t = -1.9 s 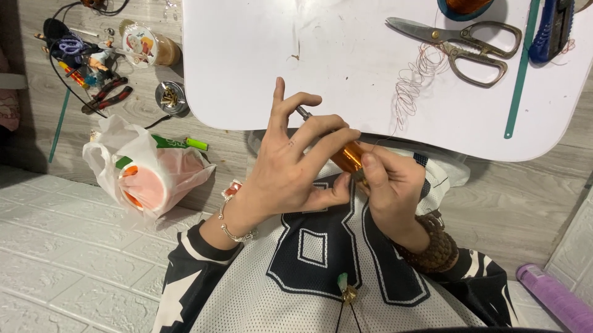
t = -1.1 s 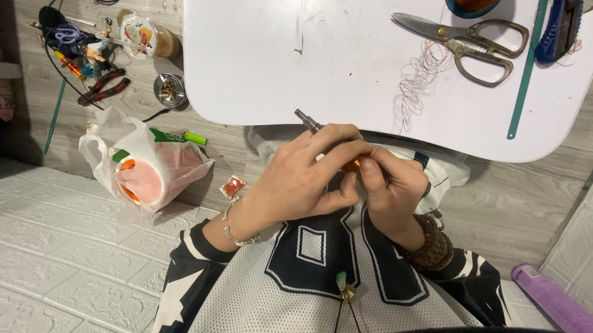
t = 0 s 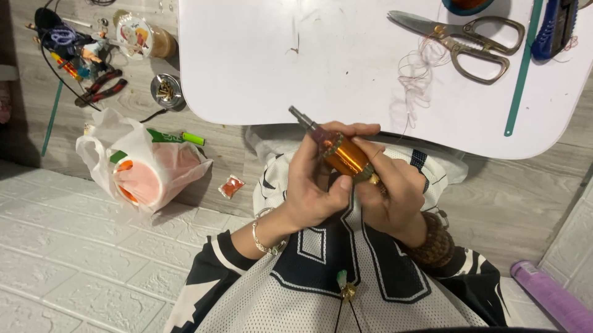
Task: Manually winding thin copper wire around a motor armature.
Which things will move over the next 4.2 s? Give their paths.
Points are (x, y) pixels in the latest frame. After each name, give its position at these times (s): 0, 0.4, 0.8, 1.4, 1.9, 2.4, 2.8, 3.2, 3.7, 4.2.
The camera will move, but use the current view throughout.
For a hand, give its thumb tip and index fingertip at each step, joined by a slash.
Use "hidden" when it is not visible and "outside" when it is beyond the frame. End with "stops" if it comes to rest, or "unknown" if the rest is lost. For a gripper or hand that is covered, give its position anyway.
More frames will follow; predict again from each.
copper-wound motor armature: (343, 155) (335, 159) (328, 161) (323, 168) (320, 165) (315, 162) (318, 159) (317, 162) (312, 163) (308, 157)
thin curly copper wire: (416, 79) (416, 85) (421, 91) (409, 92) (405, 91) (398, 89) (395, 90) (391, 90) (378, 80) (381, 89)
left hand: (359, 181)/(356, 131) (344, 182)/(350, 140) (343, 182)/(344, 141) (336, 185)/(330, 154) (330, 187)/(323, 144) (324, 185)/(320, 143) (332, 178)/(319, 148) (334, 178)/(320, 150) (331, 178)/(314, 150) (324, 170)/(309, 143)
right hand: (362, 177)/(355, 139) (351, 184)/(359, 148) (345, 195)/(354, 156) (351, 186)/(360, 160) (354, 178)/(350, 183) (348, 182)/(349, 168) (341, 176)/(353, 154) (340, 179)/(347, 155) (338, 183)/(350, 168) (333, 177)/(342, 170)

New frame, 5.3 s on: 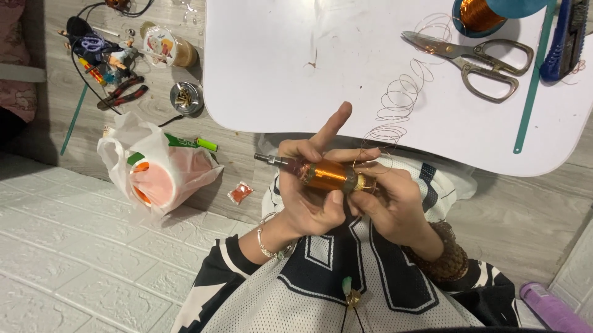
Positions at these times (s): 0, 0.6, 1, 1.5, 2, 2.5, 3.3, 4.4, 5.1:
copper-wound motor armature: (322, 174) (319, 173) (318, 156) (320, 154) (323, 149) (330, 155) (330, 183) (370, 158) (362, 163)
thin curly copper wire: (398, 102) (393, 104) (385, 96) (390, 89) (402, 94) (392, 93) (377, 128) (429, 102) (415, 103)
left hand: (342, 188)/(323, 165) (334, 186)/(317, 162) (339, 167)/(321, 140) (337, 167)/(320, 144) (340, 163)/(325, 137) (347, 167)/(329, 143) (355, 198)/(330, 177) (369, 182)/(345, 138) (382, 185)/(382, 150)
right hand: (354, 196)/(349, 175) (342, 201)/(348, 169) (349, 172)/(353, 154) (355, 168)/(358, 168) (359, 153)/(364, 147) (362, 145)/(360, 142) (347, 162)/(333, 157) (407, 147)/(396, 145) (394, 146)/(384, 147)

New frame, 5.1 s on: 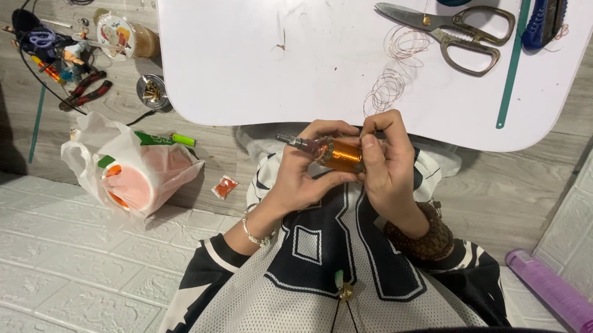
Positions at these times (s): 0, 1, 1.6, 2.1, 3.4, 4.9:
copper-wound motor armature: (337, 154) (341, 150) (334, 151) (329, 155) (332, 151) (323, 163)
thin curly copper wire: (389, 85) (383, 84) (383, 83) (392, 86) (409, 89) (390, 87)
left hand: (360, 176)/(357, 139) (346, 166)/(351, 131) (337, 166)/(348, 143) (340, 165)/(351, 146) (347, 176)/(332, 119) (349, 185)/(325, 143)
right hand: (369, 134)/(359, 135) (358, 125)/(354, 135) (361, 128)/(347, 128) (366, 143)/(356, 137) (369, 156)/(373, 148) (350, 179)/(358, 168)

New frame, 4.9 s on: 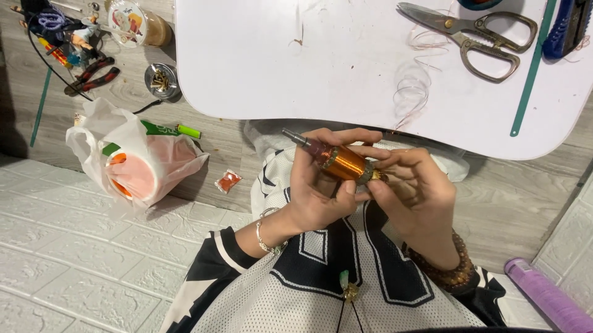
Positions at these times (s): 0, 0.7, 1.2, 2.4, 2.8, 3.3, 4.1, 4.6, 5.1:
copper-wound motor armature: (339, 162) (331, 164) (329, 169) (324, 160) (318, 143) (328, 146) (336, 145) stops
thin curly copper wire: (413, 88) (411, 95) (412, 96) (395, 98) (387, 92) (389, 84) (433, 79) (442, 74) (423, 75)
left hand: (364, 185)/(344, 141) (344, 185)/(340, 151) (341, 187)/(334, 157) (339, 176)/(326, 146) (328, 160)/(321, 130) (340, 159)/(337, 128) (349, 158)/(349, 117) (353, 159)/(349, 111) (348, 158)/(346, 112)
right hand: (366, 179)/(374, 168) (358, 189)/(361, 166) (356, 192)/(363, 168) (346, 187)/(364, 164) (367, 141)/(355, 141) (360, 152)/(358, 145) (367, 163)/(373, 161) (369, 149)/(369, 152) (370, 162)/(375, 159)

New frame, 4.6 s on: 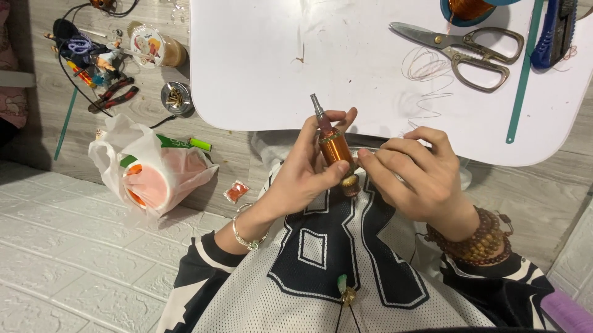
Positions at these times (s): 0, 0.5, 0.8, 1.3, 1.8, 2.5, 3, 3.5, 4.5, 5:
copper-wound motor armature: (335, 149) (334, 147) (333, 147) (332, 146) (337, 147) (328, 148) (312, 157) (322, 181) (361, 146) (360, 131)
thin curly copper wire: (425, 85) (409, 86) (405, 85) (409, 92) (413, 101) (406, 96) (379, 81) (416, 100) (383, 69) (373, 65)
left hand: (348, 163)/(344, 120) (343, 162)/(341, 121) (343, 164)/(343, 119) (344, 164)/(340, 119) (351, 168)/(343, 115) (346, 171)/(340, 99) (324, 180)/(337, 104) (319, 198)/(357, 173) (376, 166)/(366, 93) (380, 147)/(363, 84)
right hand: (362, 154)/(363, 157) (365, 166)/(369, 164) (369, 190)/(375, 186) (364, 174)/(370, 171) (368, 156)/(370, 158) (372, 155)/(366, 156) (357, 157)/(360, 162) (375, 131)/(378, 139) (400, 180)/(418, 136) (366, 155)/(380, 129)

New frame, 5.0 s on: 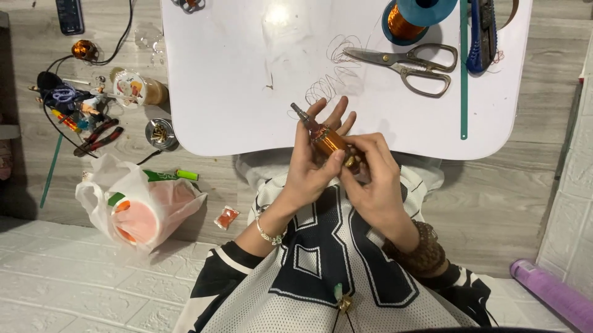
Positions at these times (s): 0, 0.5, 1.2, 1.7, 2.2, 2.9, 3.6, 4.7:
copper-wound motor armature: (326, 141) (331, 148) (359, 148) (355, 138) (357, 122) (369, 123) (355, 148) (341, 154)
thin curly copper wire: (329, 83) (325, 86) (348, 85) (332, 77) (348, 92) (350, 76) (341, 98) (326, 102)
left hand: (345, 152)/(323, 100) (343, 156)/(338, 123) (308, 140)/(311, 125) (307, 159)/(308, 157) (345, 146)/(352, 135) (317, 141)/(321, 128) (368, 167)/(356, 128) (358, 170)/(346, 133)
right hand: (335, 162)/(343, 137) (335, 164)/(338, 141) (366, 162)/(374, 136) (361, 154)/(370, 132) (362, 143)/(369, 116) (373, 144)/(385, 119) (369, 155)/(364, 140) (360, 164)/(358, 149)

